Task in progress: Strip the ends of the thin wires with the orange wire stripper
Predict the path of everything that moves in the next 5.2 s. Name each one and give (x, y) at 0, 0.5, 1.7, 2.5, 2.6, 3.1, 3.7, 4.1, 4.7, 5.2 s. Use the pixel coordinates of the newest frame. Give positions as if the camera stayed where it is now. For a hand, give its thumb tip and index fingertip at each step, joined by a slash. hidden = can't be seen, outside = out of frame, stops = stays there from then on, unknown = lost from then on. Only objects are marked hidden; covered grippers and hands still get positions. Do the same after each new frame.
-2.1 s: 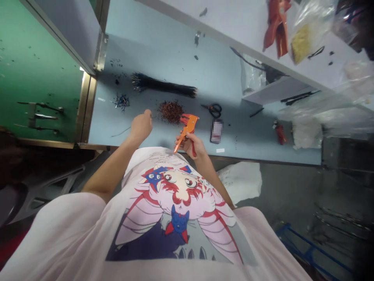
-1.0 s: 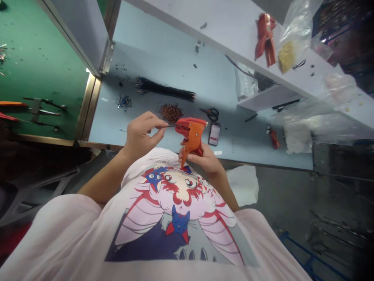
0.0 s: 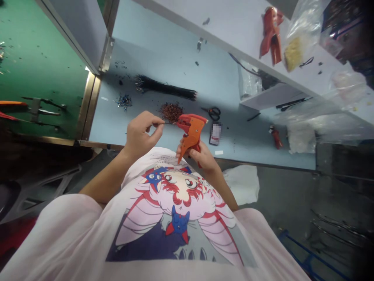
orange wire stripper: (193, 131) (194, 133) (193, 130) (217, 118) (219, 116) (235, 106) (194, 122) (191, 126) stops
thin black wire: (152, 126) (154, 127) (153, 128) (158, 133) (158, 134) (134, 121) (147, 122) (151, 125) stops
left hand: (162, 126)/(164, 126) (165, 127)/(167, 127) (164, 126)/(165, 127) (169, 133)/(171, 134) (170, 134)/(171, 135) (143, 121)/(144, 122) (157, 121)/(158, 122) (163, 123)/(163, 124) stops
right hand: (190, 150)/(182, 142) (189, 155)/(183, 145) (186, 145)/(188, 149) (191, 136)/(198, 126) (190, 135)/(197, 125) (205, 118)/(214, 113) (187, 142)/(184, 133) (186, 152)/(180, 143) (184, 153)/(181, 145) (183, 150)/(182, 147)

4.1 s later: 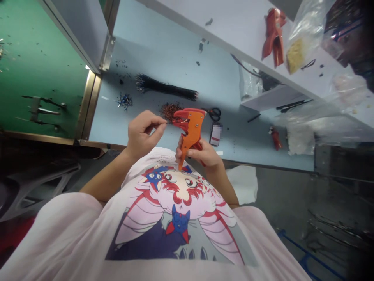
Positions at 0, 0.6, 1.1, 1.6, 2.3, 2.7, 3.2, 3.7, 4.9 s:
orange wire stripper: (192, 128) (193, 130) (192, 130) (193, 131) (217, 111) (233, 107) (201, 109) (198, 111) (193, 114)
thin black wire: (152, 126) (151, 127) (151, 127) (150, 126) (159, 134) (134, 121) (152, 130) (154, 134) (151, 123)
left hand: (165, 125)/(165, 125) (163, 125)/(164, 126) (162, 125)/(164, 127) (161, 124)/(162, 126) (167, 133)/(168, 134) (149, 121)/(149, 123) (159, 128)/(161, 131) (160, 133)/(161, 135) (162, 122)/(162, 122)
right hand: (188, 154)/(181, 144) (185, 155)/(182, 147) (184, 152)/(183, 148) (190, 155)/(182, 146) (184, 130)/(189, 124) (201, 121)/(206, 113) (179, 128)/(184, 117) (178, 129)/(181, 122) (186, 126)/(185, 120)

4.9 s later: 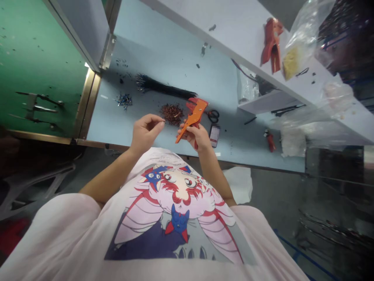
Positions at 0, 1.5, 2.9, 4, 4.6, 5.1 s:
orange wire stripper: (194, 116) (193, 130) (192, 140) (190, 125) (194, 140) (196, 140)
thin black wire: (153, 124) (164, 134) hidden hidden hidden hidden
thin black wire: hidden hidden hidden (149, 116) (150, 125) (152, 128)
left hand: (164, 123)/(164, 123) (177, 136)/(182, 135) (157, 113)/(157, 116) (161, 115)/(161, 117) (170, 132)/(173, 131) (170, 134)/(174, 132)
right hand: (187, 128)/(186, 122) (192, 149)/(186, 147) (186, 143)/(187, 143) (189, 133)/(181, 134) (194, 154)/(182, 150) (194, 153)/(186, 155)

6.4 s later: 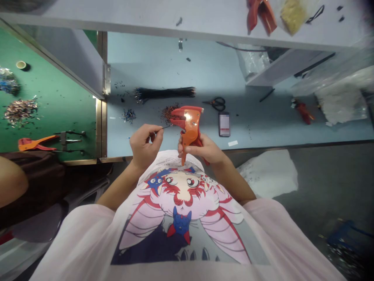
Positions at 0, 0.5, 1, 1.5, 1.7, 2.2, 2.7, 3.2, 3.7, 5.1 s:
orange wire stripper: (191, 126) (187, 131) (186, 133) (186, 133) (187, 133) (191, 128) (202, 117) (220, 109) (189, 116) (184, 134)
thin black wire: (151, 133) (151, 133) (152, 134) (152, 134) (152, 133) (151, 129) (154, 135) (143, 137) (149, 136) (150, 137)
right hand: (185, 150)/(180, 143) (185, 156)/(180, 147) (182, 152)/(180, 151) (181, 150)/(185, 157) (180, 150)/(187, 158) (189, 146)/(182, 139) (189, 135)/(191, 125) (197, 126)/(201, 117) (189, 131)/(192, 119) (185, 148)/(176, 144)

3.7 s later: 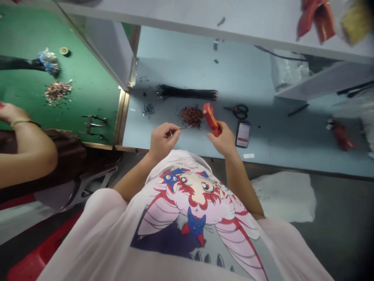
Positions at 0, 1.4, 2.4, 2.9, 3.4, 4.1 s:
orange wire stripper: (211, 119) (207, 137) (209, 139) (208, 140) (228, 127) (229, 131)
thin black wire: (170, 133) (172, 134) (178, 136) (179, 137) (175, 135) (180, 143)
left hand: (179, 132)/(180, 132) (184, 132)/(184, 132) (186, 134)/(189, 134) (186, 135)/(189, 135) (185, 136)/(187, 137) (192, 145)/(194, 147)
right hand: (208, 134)/(213, 123) (205, 151)/(195, 146) (206, 157)/(200, 156) (200, 156)/(204, 164) (211, 145)/(211, 136) (205, 142)/(207, 140)

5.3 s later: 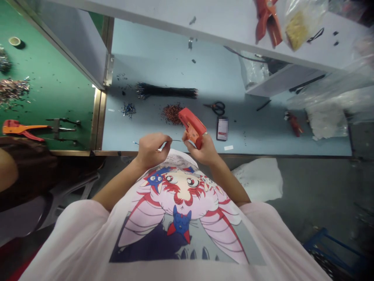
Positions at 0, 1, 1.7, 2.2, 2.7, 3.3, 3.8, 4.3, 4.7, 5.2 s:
orange wire stripper: (193, 127) (208, 119) (194, 118) (190, 128) (189, 129) (189, 128) (189, 119) (200, 141) (199, 142) (178, 134)
thin black wire: (160, 141) (132, 133) (154, 129) (164, 132) (166, 136) (167, 135) (158, 121) hidden hidden hidden
left hand: (169, 142)/(170, 144) (142, 133)/(142, 133) (167, 127)/(165, 127) (176, 131)/(174, 132) (179, 136)/(182, 135) (181, 134)/(182, 133) (165, 121)/(166, 121) (165, 148)/(163, 148) (163, 127)/(162, 128) (156, 139)/(155, 138)
right hand: (184, 143)/(184, 137) (198, 134)/(199, 127) (186, 130)/(186, 125) (191, 146)/(183, 142) (193, 144)/(185, 144) (188, 136)/(187, 144) (188, 117)/(184, 123) (193, 144)/(196, 144) (193, 145)/(195, 145) (181, 143)/(180, 137)

